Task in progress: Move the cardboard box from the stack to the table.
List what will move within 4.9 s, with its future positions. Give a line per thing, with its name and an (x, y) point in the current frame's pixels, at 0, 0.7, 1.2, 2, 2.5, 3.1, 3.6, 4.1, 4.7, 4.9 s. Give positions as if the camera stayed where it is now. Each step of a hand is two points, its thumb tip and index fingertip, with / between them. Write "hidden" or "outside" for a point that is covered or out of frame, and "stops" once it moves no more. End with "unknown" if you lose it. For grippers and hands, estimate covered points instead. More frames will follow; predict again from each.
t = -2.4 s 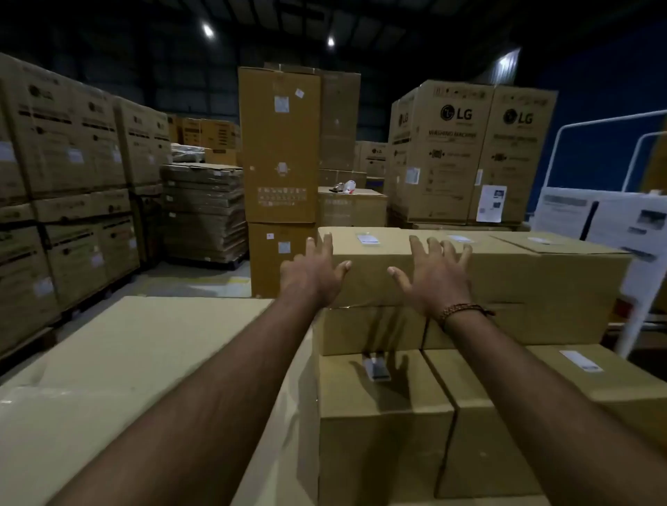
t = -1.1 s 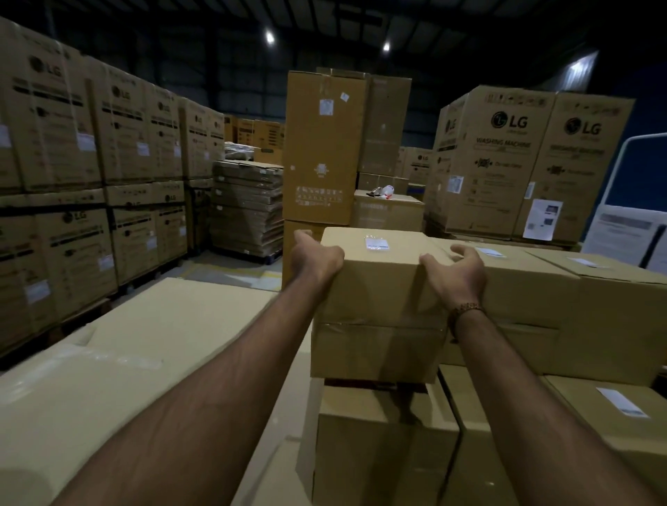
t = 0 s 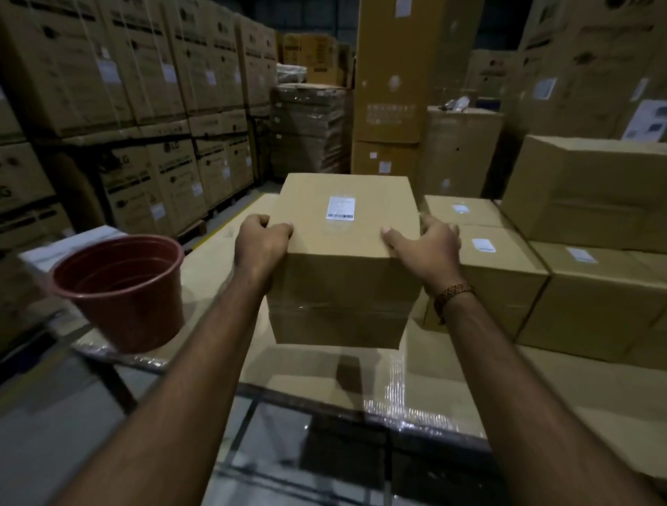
brown cardboard box: (344, 256) (305, 303) (322, 314) stops
white barcode label: (341, 209) (302, 268) (319, 281) (315, 280) (319, 281) (322, 283) (321, 282) (320, 281) (317, 278) (317, 275)
left hand: (287, 219)/(273, 217) (258, 280)/(249, 270) (282, 287)/(272, 274) (316, 290)/(314, 270) (317, 291)/(315, 269) (320, 291)/(317, 271) (319, 291)/(316, 271) (319, 291)/(316, 271) (320, 291)/(303, 265) (319, 290)/(301, 265)
right hand: (385, 225)/(417, 217) (333, 293)/(371, 265) (353, 308)/(375, 286) (330, 267)/(336, 271) (332, 264)/(335, 266) (338, 266)/(339, 269) (338, 266)/(338, 269) (339, 265)/(338, 268) (326, 265)/(334, 262) (321, 278)/(332, 259)

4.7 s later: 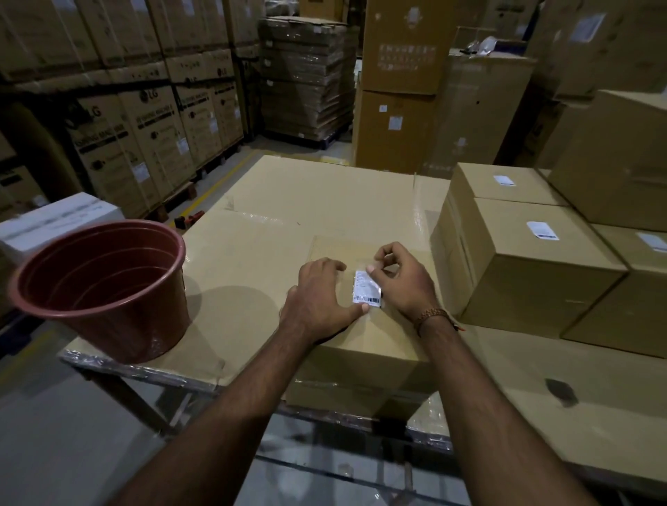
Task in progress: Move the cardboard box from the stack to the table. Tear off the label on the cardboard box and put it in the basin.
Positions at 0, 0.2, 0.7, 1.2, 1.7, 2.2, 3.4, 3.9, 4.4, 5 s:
white barcode label: (367, 288) (368, 286) (369, 285) (367, 283) (370, 281) (370, 280) (377, 281) (382, 282) (386, 269) (284, 246)
left hand: (368, 302)/(342, 266) (368, 301)/(339, 265) (368, 301)/(341, 268) (361, 314)/(342, 265) (358, 317)/(341, 264) (360, 317)/(341, 263) (359, 321)/(340, 268) (359, 320)/(342, 267) (357, 317)/(339, 266) (216, 261)/(211, 238)
right hand: (371, 266)/(381, 262) (367, 284)/(380, 259) (365, 308)/(397, 244) (363, 306)/(367, 296) (362, 302)/(377, 302) (364, 298)/(373, 297) (358, 299)/(362, 287) (364, 295)/(370, 293) (385, 280)/(373, 269) (274, 254)/(266, 265)

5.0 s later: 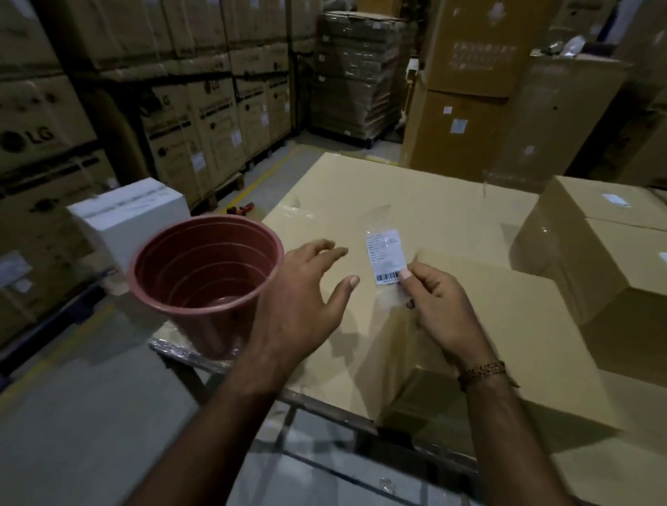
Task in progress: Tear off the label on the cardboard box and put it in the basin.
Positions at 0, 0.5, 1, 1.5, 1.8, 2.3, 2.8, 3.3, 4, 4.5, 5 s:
brown cardboard box: (490, 349) (490, 349) (490, 349) (490, 349) (490, 349) (490, 349) (488, 357) (503, 350) (435, 297) (416, 259) (399, 266)
white barcode label: (386, 257) (255, 234) (232, 273) (233, 316) stops
left hand: (354, 275)/(342, 248) (164, 226)/(156, 208) (155, 237)/(163, 230) (143, 234)/(160, 224) (145, 234)/(159, 225) (209, 231)/(214, 212) (348, 287)/(356, 274) (385, 344)/(377, 327) (397, 284)/(367, 267) (372, 241)/(357, 232) (374, 211)/(333, 174)
right hand: (404, 270)/(389, 281) (246, 239)/(230, 240) (216, 267)/(220, 264) (217, 271)/(240, 266) (228, 252)/(246, 251) (270, 253)/(278, 254) (395, 328)/(450, 299) (464, 339)/(508, 298) (513, 286)/(536, 247) (460, 222)/(479, 206) (466, 173)/(483, 187)

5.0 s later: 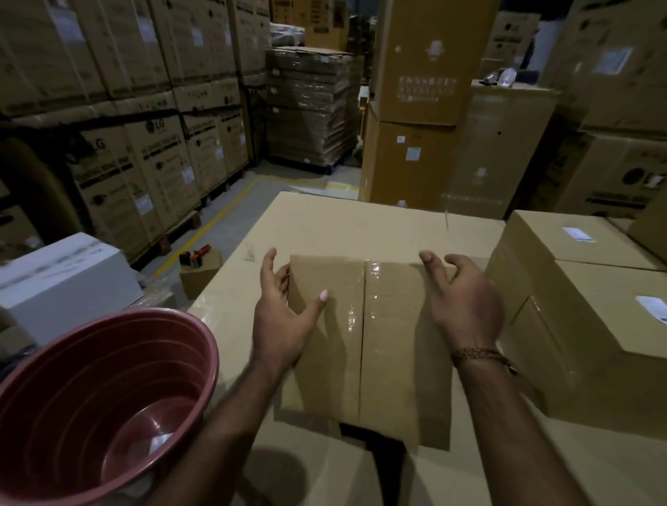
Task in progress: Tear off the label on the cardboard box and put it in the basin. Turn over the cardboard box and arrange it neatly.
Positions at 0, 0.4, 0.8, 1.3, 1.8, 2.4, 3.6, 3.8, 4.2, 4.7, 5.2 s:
brown cardboard box: (367, 349) (366, 309) (354, 298) (317, 273) (293, 235) (280, 219) (275, 214) stops
left hand: (327, 296)/(274, 253) (332, 308)/(293, 300) (323, 291)/(298, 269) (251, 261)/(263, 257) (197, 237)/(197, 222) (200, 231)/(196, 214) (217, 206)/(211, 194) (254, 197)/(250, 184) (373, 221)/(369, 207) (600, 313)/(585, 287) outside
right hand: (431, 248)/(451, 253) (428, 288)/(443, 281) (387, 322)/(413, 271) (344, 278)/(356, 246) (306, 230)/(318, 207) (290, 210)/(299, 190) (300, 208)/(311, 194) (315, 209)/(324, 200) (429, 243)/(436, 230) outside outside

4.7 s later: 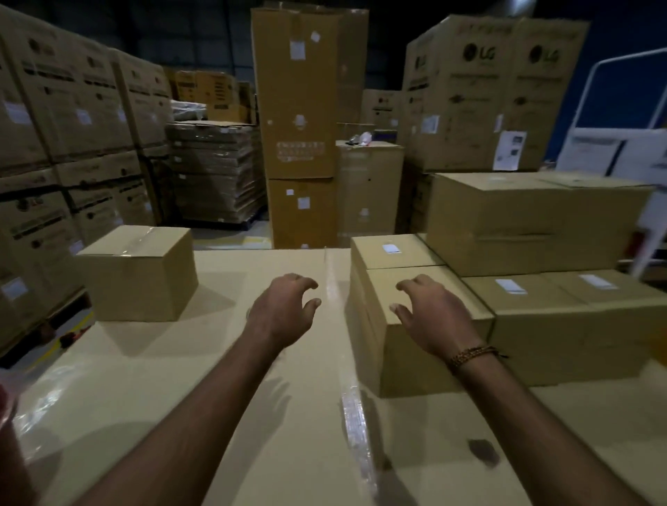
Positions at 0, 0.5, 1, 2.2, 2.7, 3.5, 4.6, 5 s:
brown cardboard box: (498, 224) (498, 224) (498, 224) (467, 231) (457, 211) (350, 315) (238, 408) (247, 424)
white barcode label: (497, 178) (497, 178) (497, 178) hidden hidden (356, 241) (227, 367) (239, 378)
left hand: (318, 295)/(316, 280) (400, 261)/(395, 244) (472, 234)/(462, 215) (476, 225)/(465, 212) (449, 206)/(436, 186) (322, 377)/(267, 287) (150, 387)/(141, 404) (175, 397)/(157, 392)
right hand: (392, 301)/(398, 284) (478, 260)/(487, 243) (552, 235)/(569, 220) (539, 230)/(564, 214) (526, 217)/(557, 197) (448, 290)/(452, 278) (298, 401)/(310, 387) (304, 401)/(314, 379)

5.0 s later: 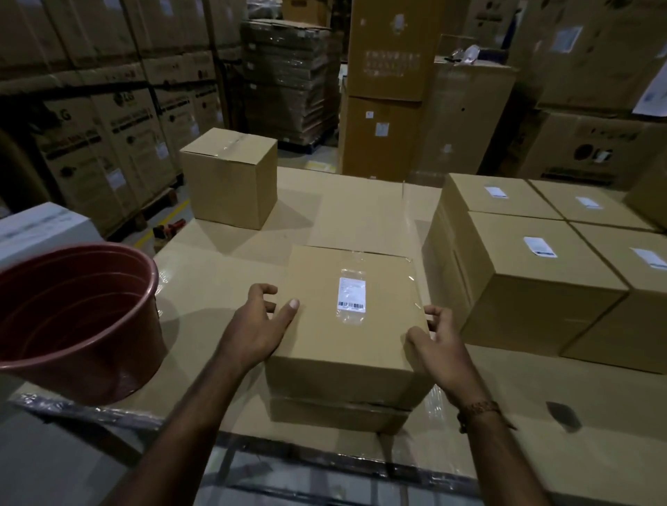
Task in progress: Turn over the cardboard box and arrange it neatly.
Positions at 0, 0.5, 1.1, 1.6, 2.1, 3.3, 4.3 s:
left hand: (293, 298)/(273, 290) (344, 290)/(334, 258) (345, 305)/(339, 265) (346, 306)/(341, 272) (347, 304)/(315, 258) (348, 300)/(314, 262) (346, 334)/(321, 268)
right hand: (412, 329)/(422, 311) (365, 284)/(366, 265) (365, 272)/(362, 275) (365, 270)/(364, 274) (370, 263)/(368, 268) (348, 311)/(364, 269) (340, 310)/(346, 295)

